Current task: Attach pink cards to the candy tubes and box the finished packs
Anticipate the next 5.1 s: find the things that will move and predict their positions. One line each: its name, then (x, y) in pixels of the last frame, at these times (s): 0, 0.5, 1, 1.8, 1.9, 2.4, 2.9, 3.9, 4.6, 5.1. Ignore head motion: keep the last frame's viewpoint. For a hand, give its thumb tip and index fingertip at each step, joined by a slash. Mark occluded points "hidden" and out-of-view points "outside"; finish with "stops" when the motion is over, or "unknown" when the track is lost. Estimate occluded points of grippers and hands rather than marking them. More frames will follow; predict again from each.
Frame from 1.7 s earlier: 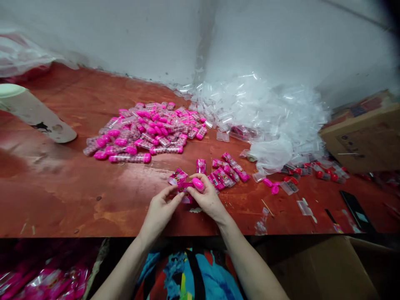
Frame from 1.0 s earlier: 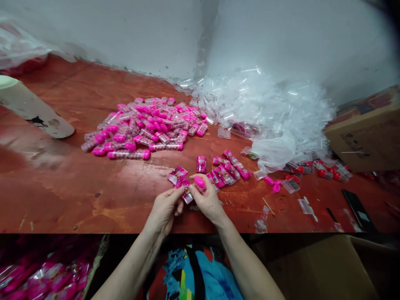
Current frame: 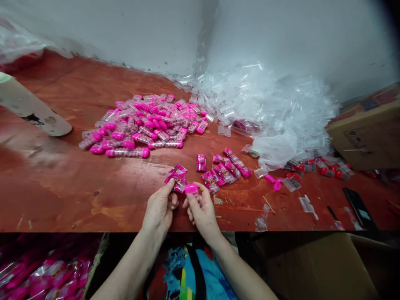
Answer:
pink-capped candy tube: (192, 193) (193, 190) (190, 193) (188, 193) (187, 192) (186, 198) (187, 196) (189, 193) (195, 188) (214, 164)
pink printed card sleeve: (176, 182) (180, 185) (184, 185) (179, 184) (176, 185) (174, 189) (179, 187) (186, 189) (194, 187) (215, 164)
left hand: (177, 179)/(174, 193) (180, 182)/(178, 195) (184, 183)/(184, 192) (188, 187)/(186, 207) (188, 189)/(183, 210) (186, 191)/(185, 202) (187, 189)/(189, 198) (193, 196)/(191, 209) (189, 197)/(191, 198) (173, 188)/(175, 194)
right hand: (190, 193)/(192, 185) (191, 190)/(191, 185) (188, 194)/(188, 183) (188, 201)/(190, 183) (189, 200)/(188, 183) (185, 208)/(185, 183) (187, 207)/(188, 183) (188, 204)/(190, 182) (201, 197)/(201, 182) (176, 172)/(178, 168)

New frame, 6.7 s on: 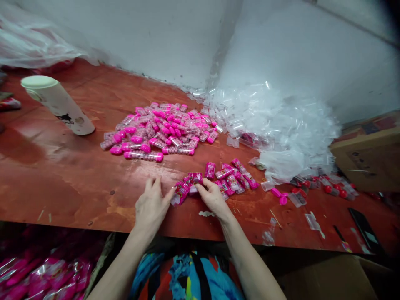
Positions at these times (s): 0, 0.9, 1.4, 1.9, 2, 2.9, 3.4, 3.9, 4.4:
pink-capped candy tube: hidden hidden hidden hidden hidden (184, 160) (183, 182) (184, 188) (188, 191)
pink printed card sleeve: hidden (196, 173) (182, 169) (169, 175) (168, 177) (158, 172) (168, 172) (176, 174) (180, 177)
left hand: (173, 187)/(166, 179) (198, 184)/(196, 176) (190, 171)/(186, 181) (171, 176)/(169, 180) (169, 177)/(167, 180) (158, 175)/(156, 175) (170, 174)/(171, 179) (180, 180)/(185, 182) (187, 187)/(193, 191)
right hand: (197, 184)/(193, 186) (202, 174)/(199, 170) (190, 170)/(185, 166) (198, 144)/(192, 137) (196, 145)/(190, 140) (188, 168)/(188, 159) (184, 184)/(184, 178) (185, 192)/(186, 176) (190, 188)/(186, 179)

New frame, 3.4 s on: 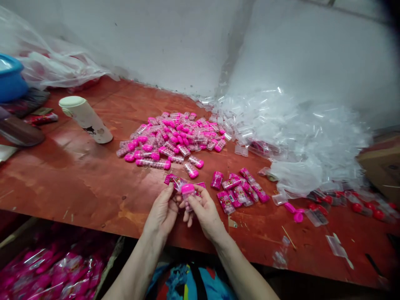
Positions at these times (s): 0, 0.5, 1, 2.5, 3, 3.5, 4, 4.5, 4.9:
pink-capped candy tube: (188, 193) (189, 199) (192, 203) (193, 204) (192, 206) (193, 209) (193, 207) (196, 205) (195, 202)
pink printed card sleeve: (174, 182) (182, 184) (186, 188) (188, 196) (183, 195) (188, 201) (189, 199) (191, 194) (192, 198)
left hand: (176, 184)/(178, 189) (185, 191)/(191, 193) (192, 198)/(197, 203) (189, 196)/(193, 199) (182, 193)/(178, 191) (189, 197)/(193, 202) (191, 199)/(193, 201) (195, 202)/(197, 207) (196, 200)/(200, 210)
right hand: (189, 196)/(190, 189) (189, 203)/(191, 187) (195, 200)/(192, 190) (194, 211)/(192, 194) (193, 212)/(191, 195) (191, 218)/(193, 195) (191, 214)/(193, 193) (195, 213)/(197, 192) (192, 214)/(195, 191)

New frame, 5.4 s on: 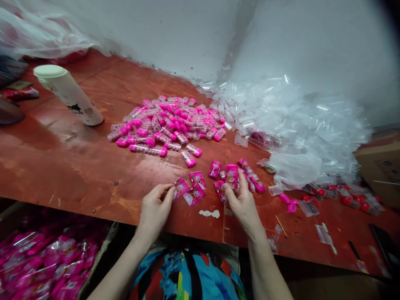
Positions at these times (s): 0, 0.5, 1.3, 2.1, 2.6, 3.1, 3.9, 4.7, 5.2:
pink-capped candy tube: (188, 157) (188, 157) (188, 157) (183, 164) (183, 179) (181, 187) (190, 185) (196, 195) (194, 193)
pink printed card sleeve: (181, 187) (185, 179) (182, 177) (158, 170) (163, 173) (170, 173) (178, 172) (185, 180) (186, 184)
left hand: (177, 188)/(178, 186) (179, 182)/(177, 185) (183, 184)/(182, 189) (156, 173)/(155, 176) (160, 176)/(159, 177) (169, 175)/(173, 182) (190, 185)/(190, 182) (198, 189)/(201, 194) (194, 193)/(199, 198)
right hand: (224, 186)/(236, 170) (186, 186)/(191, 174) (184, 180)/(185, 170) (188, 162)/(179, 158) (178, 185)/(178, 185) (178, 194)/(177, 195) (184, 196)/(190, 182) unknown

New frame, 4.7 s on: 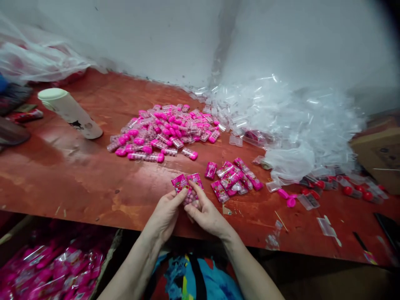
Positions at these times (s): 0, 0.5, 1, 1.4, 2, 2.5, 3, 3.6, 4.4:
pink-capped candy tube: (191, 196) (190, 194) (185, 198) (188, 195) (199, 191) (228, 180) stops
pink printed card sleeve: (180, 183) (182, 187) (180, 191) (186, 192) (199, 189) (229, 179) stops
pink printed card sleeve: (190, 193) (190, 193) (190, 193) (190, 193) (190, 193) (190, 193) (177, 204) (174, 189) (174, 175)
left hand: (191, 190)/(196, 195) (188, 195)/(193, 199) (185, 194)/(189, 195) (193, 197)/(199, 199) (200, 197)/(207, 204) (191, 197)/(193, 186) (173, 196)/(177, 192) (176, 192)/(176, 194) (174, 173)/(173, 179)

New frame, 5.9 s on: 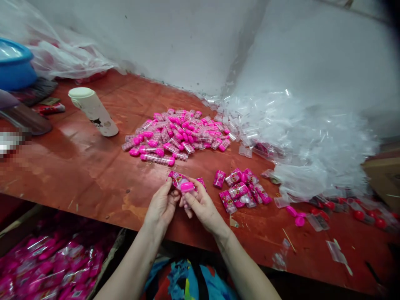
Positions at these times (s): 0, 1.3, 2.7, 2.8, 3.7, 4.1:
pink-capped candy tube: (188, 191) (200, 207) (206, 203) (206, 204) (204, 210) (198, 213)
pink printed card sleeve: (178, 180) (181, 187) (189, 196) (190, 196) (180, 206) (186, 202)
left hand: (174, 178)/(176, 182) (176, 186)/(177, 189) (186, 197)/(187, 203) (186, 197)/(187, 203) (175, 201)/(177, 211) (185, 199)/(185, 209)
right hand: (186, 192)/(187, 179) (203, 204)/(196, 194) (202, 202)/(205, 195) (200, 202)/(205, 195) (194, 211)/(198, 202) (195, 213)/(191, 206)

